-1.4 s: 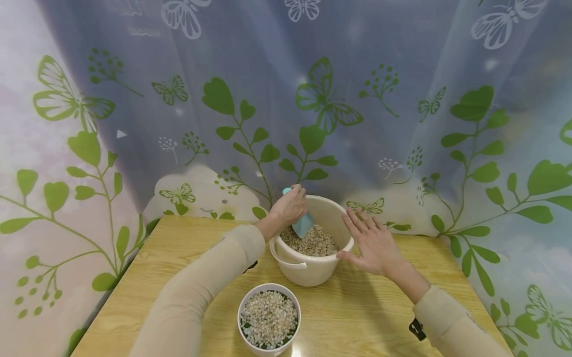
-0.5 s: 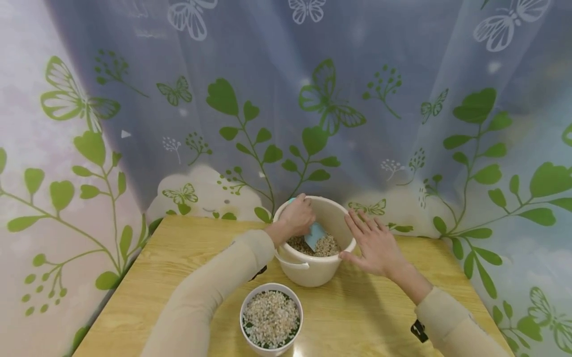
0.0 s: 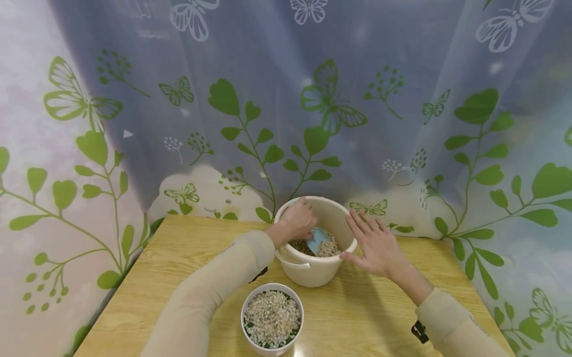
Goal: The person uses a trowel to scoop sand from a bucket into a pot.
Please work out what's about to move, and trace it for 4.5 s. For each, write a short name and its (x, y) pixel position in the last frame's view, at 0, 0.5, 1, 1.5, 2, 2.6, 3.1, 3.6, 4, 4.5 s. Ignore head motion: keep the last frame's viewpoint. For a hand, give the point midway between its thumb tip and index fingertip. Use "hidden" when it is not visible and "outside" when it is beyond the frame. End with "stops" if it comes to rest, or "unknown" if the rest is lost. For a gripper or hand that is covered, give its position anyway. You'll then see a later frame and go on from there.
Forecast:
light blue plastic trowel: (316, 237) (317, 239) (320, 239) (321, 239) (320, 235) (316, 232) (314, 230) (312, 230) (309, 229) (304, 232)
left hand: (308, 228) (308, 230) (312, 230) (315, 228) (311, 225) (305, 221) (303, 220) (301, 219) (298, 219) (292, 221)

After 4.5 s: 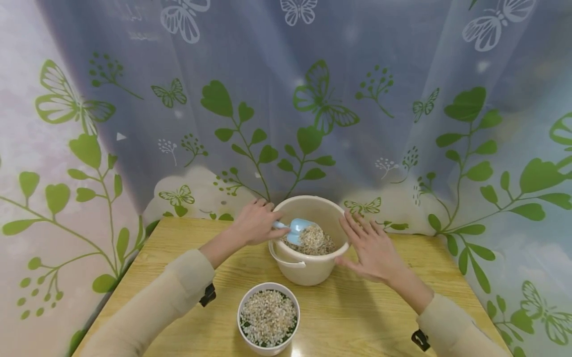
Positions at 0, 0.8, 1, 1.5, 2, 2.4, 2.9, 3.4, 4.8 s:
light blue plastic trowel: (299, 231) (285, 243) (279, 247) (268, 259) (261, 274) (255, 284) (252, 292) stops
left hand: (287, 221) (270, 233) (266, 237) (254, 248) (247, 260) (241, 270) (237, 277) stops
right hand: (335, 235) (327, 253) (324, 259) (315, 277) (306, 298) (299, 304) (291, 304) stops

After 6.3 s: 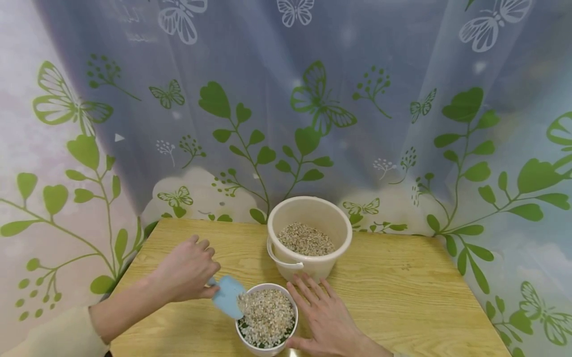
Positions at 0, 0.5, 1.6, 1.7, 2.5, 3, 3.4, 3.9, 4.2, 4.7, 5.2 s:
light blue plastic trowel: (227, 296) (225, 297) (234, 296) (236, 293) (256, 265) (276, 248) (284, 235) (290, 230) (293, 230) (301, 231) (305, 230)
left hand: (214, 276) (213, 277) (221, 275) (222, 272) (239, 248) (258, 231) (268, 218) (276, 215) (282, 214) (292, 216) (296, 216)
right hand: (286, 304) (286, 304) (287, 304) (288, 304) (312, 281) (323, 255) (326, 243) (330, 234) stops

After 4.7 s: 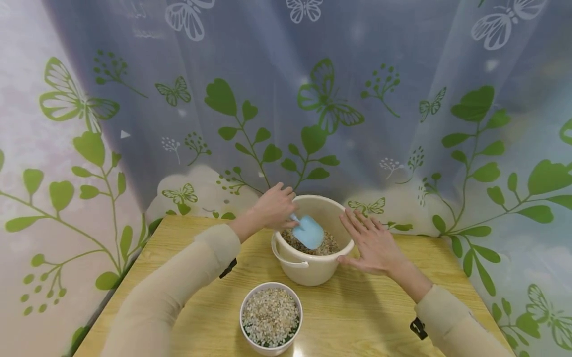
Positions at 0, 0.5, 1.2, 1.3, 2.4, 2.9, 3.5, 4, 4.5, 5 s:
light blue plastic trowel: (306, 230) (309, 229) (306, 227) (306, 228) (310, 233) (315, 238) (319, 240) (320, 240) (318, 236) (313, 231)
left hand: (296, 215) (301, 215) (298, 215) (299, 216) (301, 222) (305, 228) (310, 230) (312, 229) (311, 224) (305, 220)

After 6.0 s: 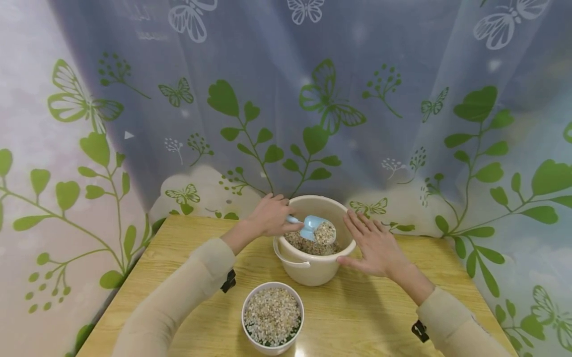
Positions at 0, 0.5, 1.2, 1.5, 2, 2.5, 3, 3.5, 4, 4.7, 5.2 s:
light blue plastic trowel: (311, 227) (304, 225) (295, 231) (290, 236) (283, 248) (272, 267) (264, 286) (264, 294) (265, 298) stops
left hand: (300, 218) (293, 217) (282, 222) (277, 226) (269, 237) (257, 254) (251, 269) (251, 278) (252, 280) stops

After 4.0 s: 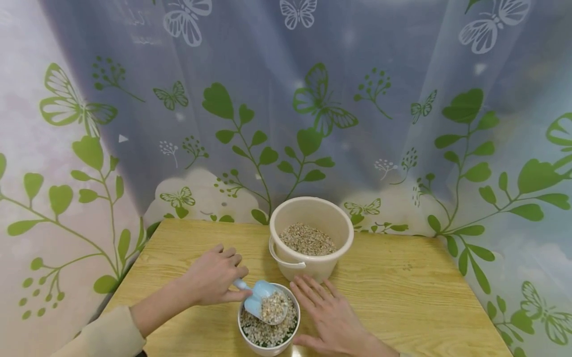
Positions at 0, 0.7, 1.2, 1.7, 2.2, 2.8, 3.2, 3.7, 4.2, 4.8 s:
light blue plastic trowel: (261, 298) (264, 300) (261, 302) (252, 307) (249, 304) (245, 295) (243, 287) (240, 281) stops
left hand: (248, 281) (253, 280) (252, 283) (243, 287) (241, 281) (236, 271) (235, 266) (231, 259) stops

